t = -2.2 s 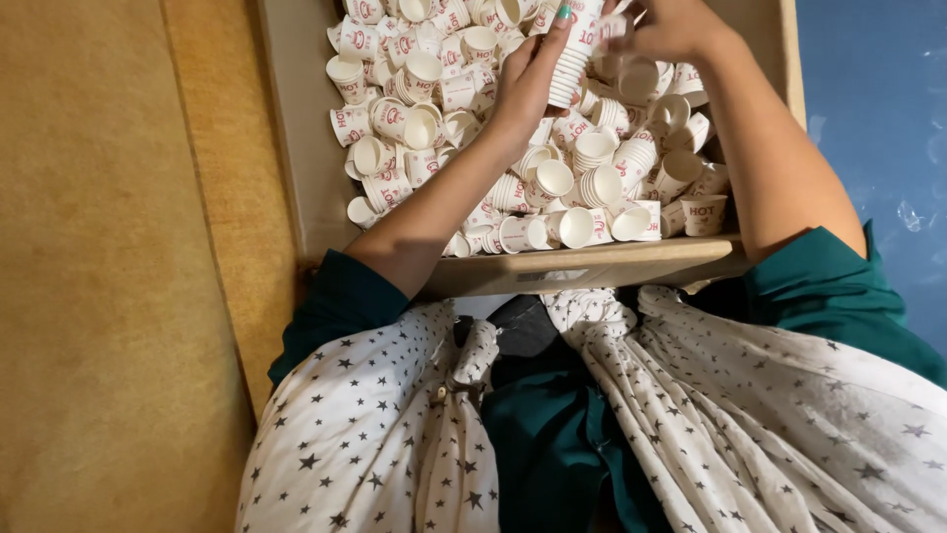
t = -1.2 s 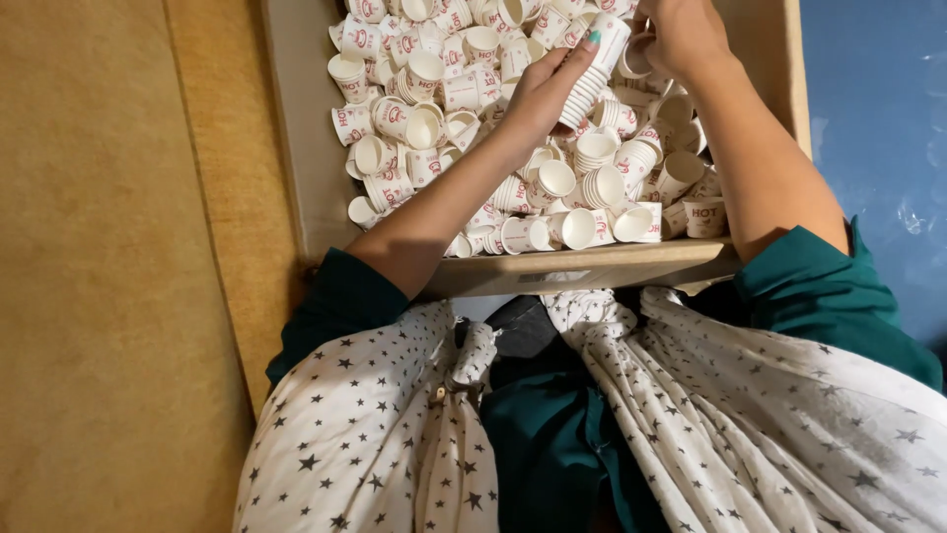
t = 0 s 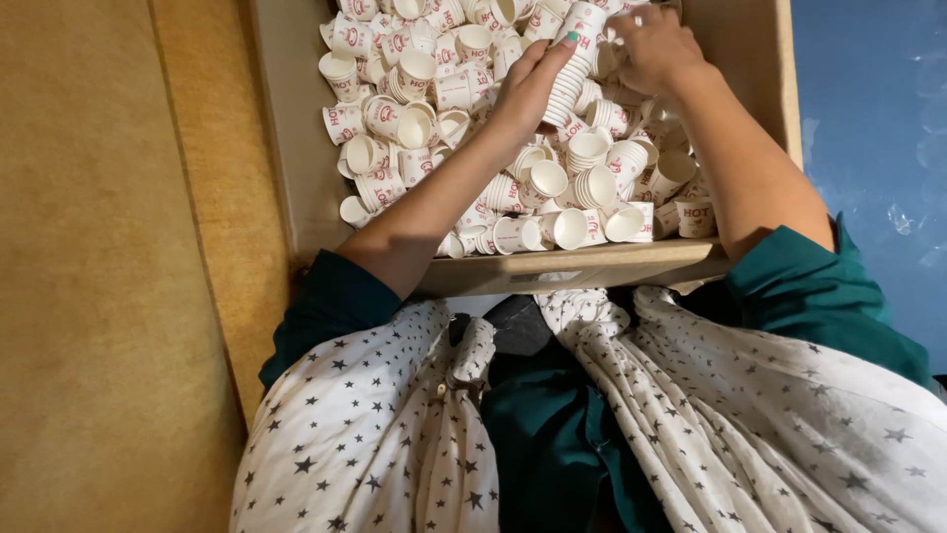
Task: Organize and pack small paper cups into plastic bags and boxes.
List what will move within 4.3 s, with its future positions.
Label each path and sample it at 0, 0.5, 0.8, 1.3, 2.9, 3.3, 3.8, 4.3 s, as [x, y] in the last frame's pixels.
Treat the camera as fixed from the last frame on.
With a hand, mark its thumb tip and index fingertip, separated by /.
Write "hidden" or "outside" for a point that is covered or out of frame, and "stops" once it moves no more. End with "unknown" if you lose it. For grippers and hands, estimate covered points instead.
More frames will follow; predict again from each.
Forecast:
tall stack of paper cups: [571, 64] [577, 65] [575, 65] [584, 76] [575, 68] [569, 69] [578, 86] [574, 75]
left hand: [568, 43]/[575, 55] [569, 41]/[581, 61] [570, 40]/[582, 57] [582, 53]/[592, 73] [574, 47]/[578, 44] [566, 45]/[568, 39] [577, 67]/[583, 62] [573, 55]/[569, 19]
right hand: [624, 64]/[613, 21] [610, 52]/[608, 31] [636, 75]/[628, 51] outside outside/[629, 8] [659, 102]/[642, 81] [625, 19]/[629, 19] [633, 3]/[629, 19]

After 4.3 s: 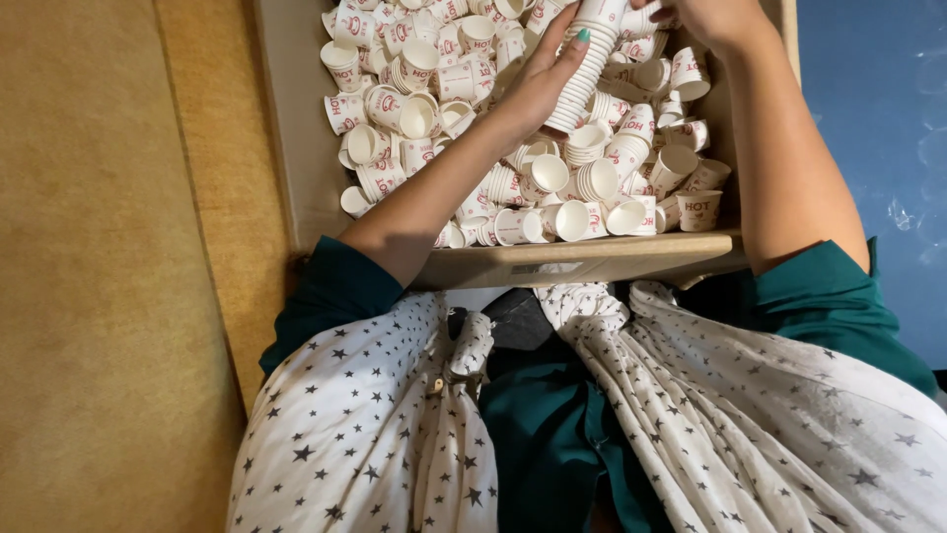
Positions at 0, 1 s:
right hand: outside/[642, 5] [628, 8]/[621, 6]

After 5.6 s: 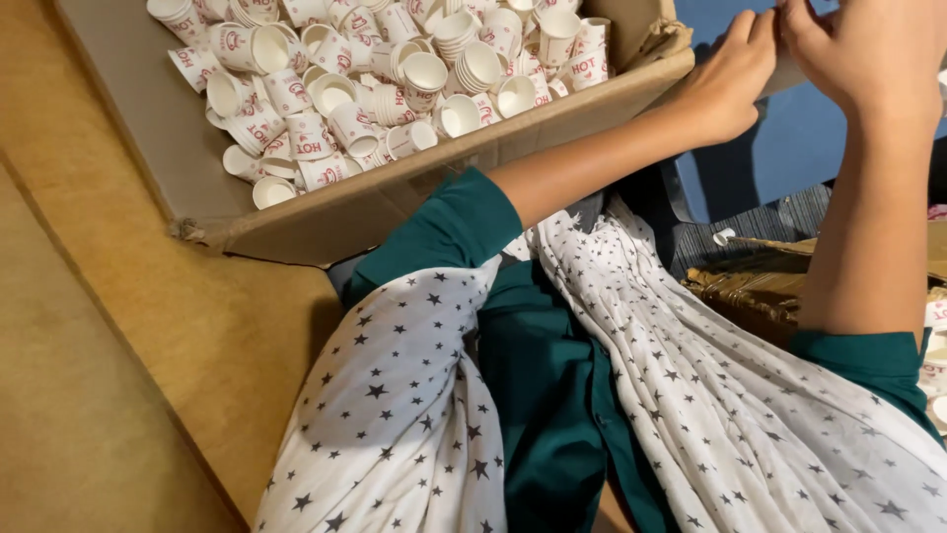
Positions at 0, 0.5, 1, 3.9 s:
tall stack of paper cups: [784, 52] [866, 49] stops
right hand: [813, 9]/[820, 7] outside outside [591, 11]/outside

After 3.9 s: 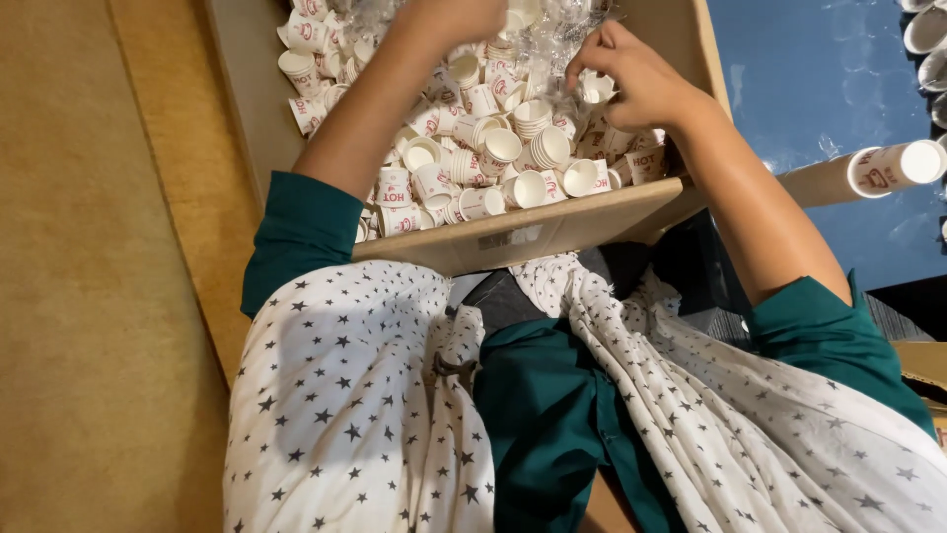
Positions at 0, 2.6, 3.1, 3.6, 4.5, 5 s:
clear plastic sleeve: hidden [824, 173] [850, 147] [880, 117] [892, 156] [837, 130]
bunch of clear plastic bags: [496, 33] outside stops
left hand: [516, 35]/[549, 21] [819, 14]/[814, 57] unknown
right hand: [600, 112]/[578, 85] outside unknown

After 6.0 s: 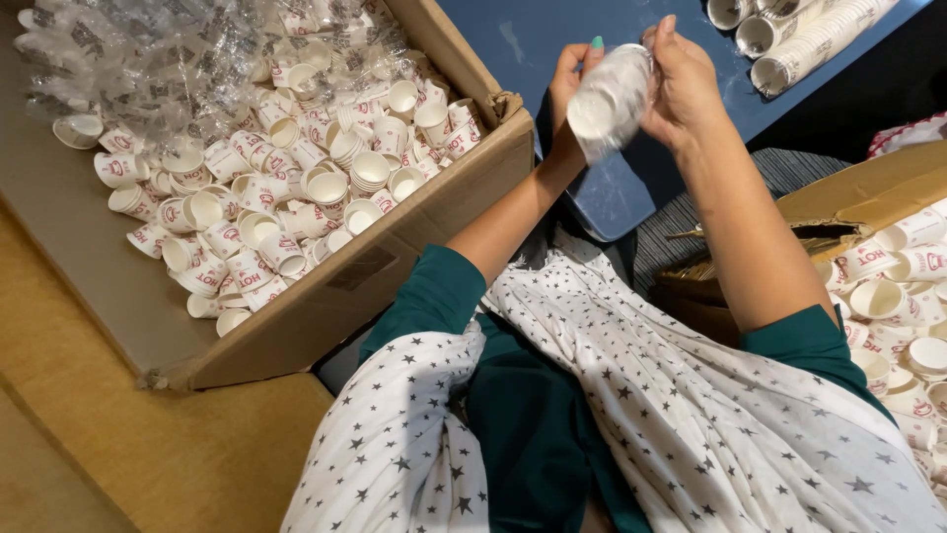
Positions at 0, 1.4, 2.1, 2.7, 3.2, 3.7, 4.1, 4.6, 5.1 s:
tall stack of paper cups: [611, 101] [598, 54] [663, 59] [809, 24] hidden hidden hidden hidden hidden
clear plastic sleeve: [611, 101] [615, 57] [669, 68] [805, 31] hidden hidden hidden hidden hidden
bunch of clear plastic bags: [175, 67] [175, 67] [175, 67] [175, 67] [175, 67] [209, 131] [175, 105] [106, 134] [106, 134]
left hand: [601, 53]/[607, 60] [635, 77]/[608, 20] [677, 121]/[664, 61] [681, 147]/[707, 110] [635, 88]/[631, 53] [242, 191]/[228, 173] [238, 151]/[218, 109] [312, 124]/[312, 117] [307, 102]/[298, 88]
right hand: [669, 19]/[648, 49] [634, 63]/[636, 49] [689, 50]/[704, 37] [838, 37]/[850, 32] unknown

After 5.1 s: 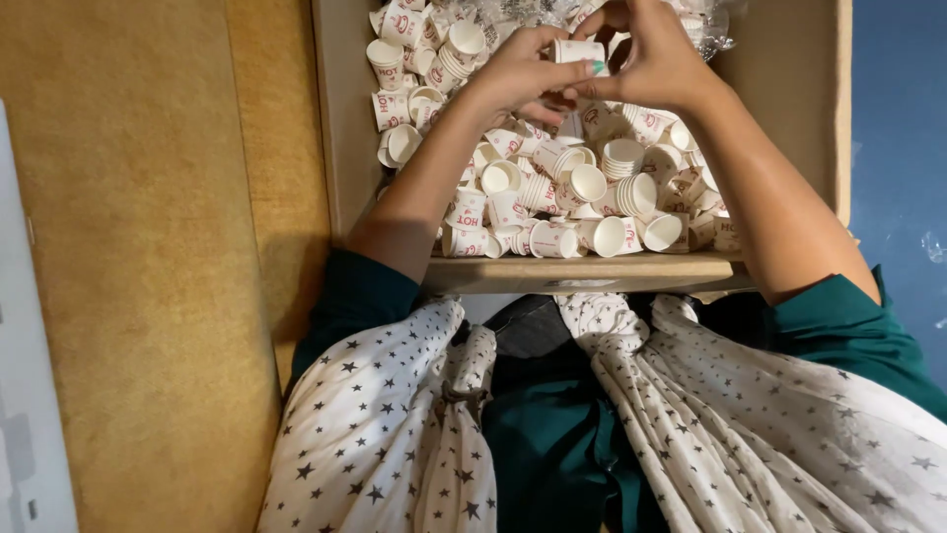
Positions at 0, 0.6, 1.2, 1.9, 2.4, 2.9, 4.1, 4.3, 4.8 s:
short stack of paper cups: [579, 56] [572, 49] [598, 45] [590, 44] [580, 44] [566, 39] [555, 36] [575, 39] [578, 43]
left hand: [591, 61]/[575, 42] [557, 0]/[555, 34] [576, 8]/[597, 18] [574, 11]/[591, 13] [570, 15]/[583, 30] [557, 0]/[576, 16] outside/[562, 4] outside/[578, 3] [564, 8]/[590, 16]
right hand: [575, 86]/[594, 16] [600, 95]/[611, 49] [622, 30]/[616, 16] [605, 119]/[618, 83] [643, 19]/[641, 15] unknown

